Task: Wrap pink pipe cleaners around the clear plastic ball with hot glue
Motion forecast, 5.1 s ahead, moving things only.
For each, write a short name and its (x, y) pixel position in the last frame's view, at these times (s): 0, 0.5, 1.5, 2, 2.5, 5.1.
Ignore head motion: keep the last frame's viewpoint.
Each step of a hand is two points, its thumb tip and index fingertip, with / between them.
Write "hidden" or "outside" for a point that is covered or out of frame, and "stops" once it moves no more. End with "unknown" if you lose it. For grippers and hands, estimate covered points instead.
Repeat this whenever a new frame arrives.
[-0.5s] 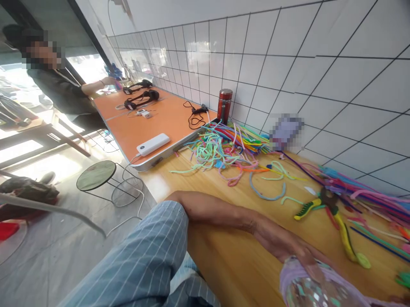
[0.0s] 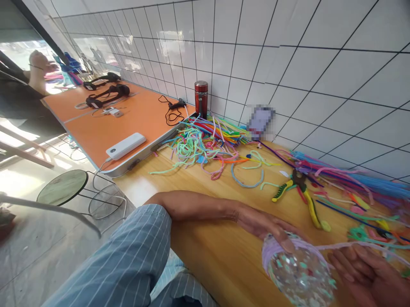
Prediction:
clear plastic ball with pink wrapping: (299, 269) (296, 193) (310, 277) (300, 291) (301, 306) (287, 209)
light pink pipe cleaner: (359, 245) (365, 251) (384, 269) (361, 252) (363, 256) (334, 221)
left hand: (285, 253)/(310, 255) (297, 205)/(298, 175) (308, 290)/(325, 262) (295, 288)/(316, 276) outside/(317, 295) (297, 235)/(291, 196)

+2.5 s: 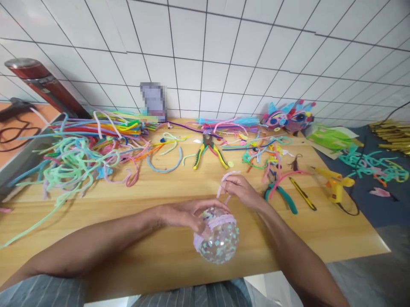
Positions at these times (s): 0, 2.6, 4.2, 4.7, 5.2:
clear plastic ball with pink wrapping: (217, 235) (198, 171) (205, 173) (204, 175) (200, 172)
light pink pipe cleaner: (226, 177) (218, 159) stops
left hand: (209, 247)/(229, 216) (207, 187)/(199, 159) (210, 189)/(201, 159) (211, 189)/(202, 161) (205, 184)/(198, 160)
right hand: (219, 184)/(224, 194) (214, 187)/(223, 164) (196, 196)/(211, 158) unknown

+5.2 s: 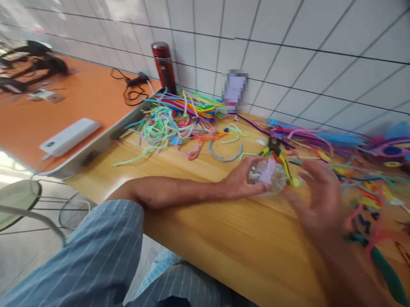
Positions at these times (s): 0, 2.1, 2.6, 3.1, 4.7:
clear plastic ball with pink wrapping: (268, 176) (270, 177) (278, 179) (198, 71) (181, 114)
left hand: (275, 192)/(268, 161) (278, 196)/(271, 158) (285, 201)/(275, 155) (187, 53)/(193, 54) (168, 105)/(178, 103)

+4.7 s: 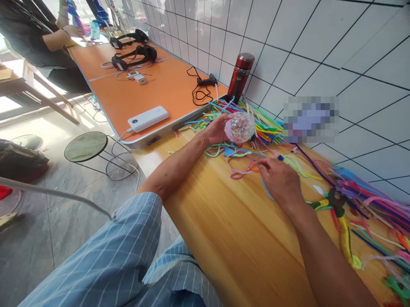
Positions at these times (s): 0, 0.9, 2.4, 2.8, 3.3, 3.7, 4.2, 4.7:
clear plastic ball with pink wrapping: (240, 128) hidden (236, 127) (248, 144) (246, 145) (247, 135) (263, 132) (262, 128)
light pink pipe cleaner: (251, 154) (239, 167) (311, 204) (271, 158) (278, 151) (360, 145) (373, 182) (275, 154)
right hand: (261, 163)/(257, 162) (254, 173)/(250, 177) (363, 198)/(356, 196) (275, 162)/(276, 163) (286, 155)/(284, 160) (386, 152)/(375, 157) (405, 195)/(381, 177) (274, 160)/(270, 160)

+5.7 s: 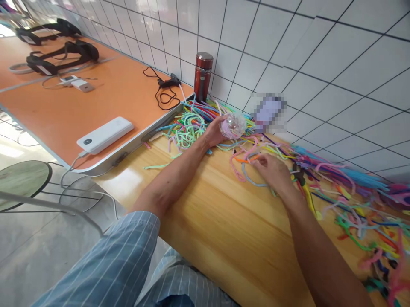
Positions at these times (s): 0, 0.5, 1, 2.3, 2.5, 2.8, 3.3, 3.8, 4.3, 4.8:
clear plastic ball with pink wrapping: (233, 126) (235, 128) (284, 159) (299, 230) (301, 247) (302, 255) (313, 264) (313, 266) (309, 259) (306, 254)
light pink pipe cleaner: (251, 156) (269, 159) (334, 178) (333, 221) (333, 223) (341, 219) (352, 214) (370, 216) (354, 216) (358, 217)
left hand: (226, 117)/(234, 116) (229, 115)/(238, 117) (289, 161)/(284, 144) (293, 246)/(313, 217) (290, 265)/(322, 241) (291, 273)/(320, 247) (301, 282)/(334, 250) (305, 285)/(333, 251) (304, 279)/(328, 244) (302, 273)/(322, 239)
right hand: (253, 161)/(255, 161) (274, 166)/(277, 174) (346, 182)/(341, 183) (344, 223)/(332, 213) (329, 223)/(318, 214) (326, 228)/(314, 219) (349, 227)/(350, 230) (330, 235)/(325, 234) (329, 229)/(324, 224) (320, 227)/(317, 225)

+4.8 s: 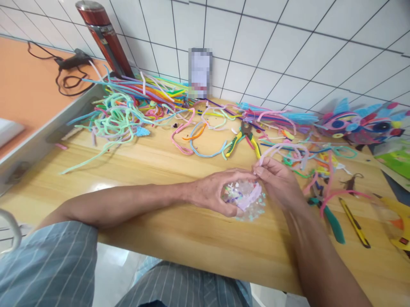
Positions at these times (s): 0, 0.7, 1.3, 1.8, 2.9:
clear plastic ball with pink wrapping: (245, 199) (243, 196) (246, 194) (240, 178) (238, 181)
light pink pipe cleaner: (280, 148) (279, 148) (291, 158) (291, 163) (274, 159)
left hand: (240, 217)/(258, 180) (239, 215)/(258, 182) (243, 215)/(258, 177) (240, 195)/(246, 162) (237, 194)/(249, 167)
right hand: (252, 169)/(255, 169) (251, 169)/(256, 168) (256, 166)/(262, 165) (258, 180)/(262, 184) (246, 180)/(248, 178)

